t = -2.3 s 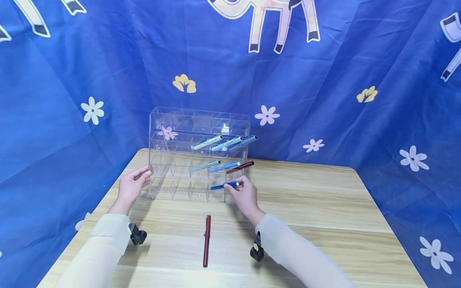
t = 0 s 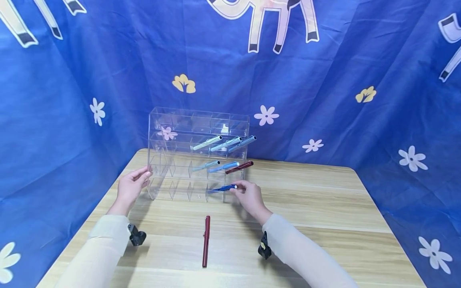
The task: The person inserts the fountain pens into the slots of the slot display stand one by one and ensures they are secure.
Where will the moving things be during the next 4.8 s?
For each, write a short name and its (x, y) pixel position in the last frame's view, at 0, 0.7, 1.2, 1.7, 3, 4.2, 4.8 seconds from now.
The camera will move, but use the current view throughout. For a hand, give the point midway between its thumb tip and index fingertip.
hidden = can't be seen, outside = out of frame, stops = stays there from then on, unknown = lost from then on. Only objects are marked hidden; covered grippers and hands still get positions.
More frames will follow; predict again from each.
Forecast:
dark red fountain pen: (206, 242) (206, 242) (206, 242) (206, 242) (206, 241) (202, 230) (204, 208)
right hand: (218, 187) (226, 188) (233, 202) (216, 218) (193, 227) (187, 216) (198, 199)

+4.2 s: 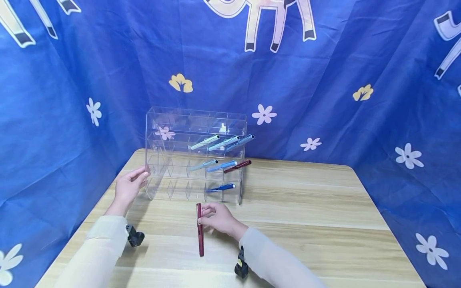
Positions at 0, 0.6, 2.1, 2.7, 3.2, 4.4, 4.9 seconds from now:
dark red fountain pen: (200, 230) (202, 207) (250, 179) (241, 185) (238, 188) stops
right hand: (186, 216) (196, 199) (246, 178) (235, 182) (229, 187) stops

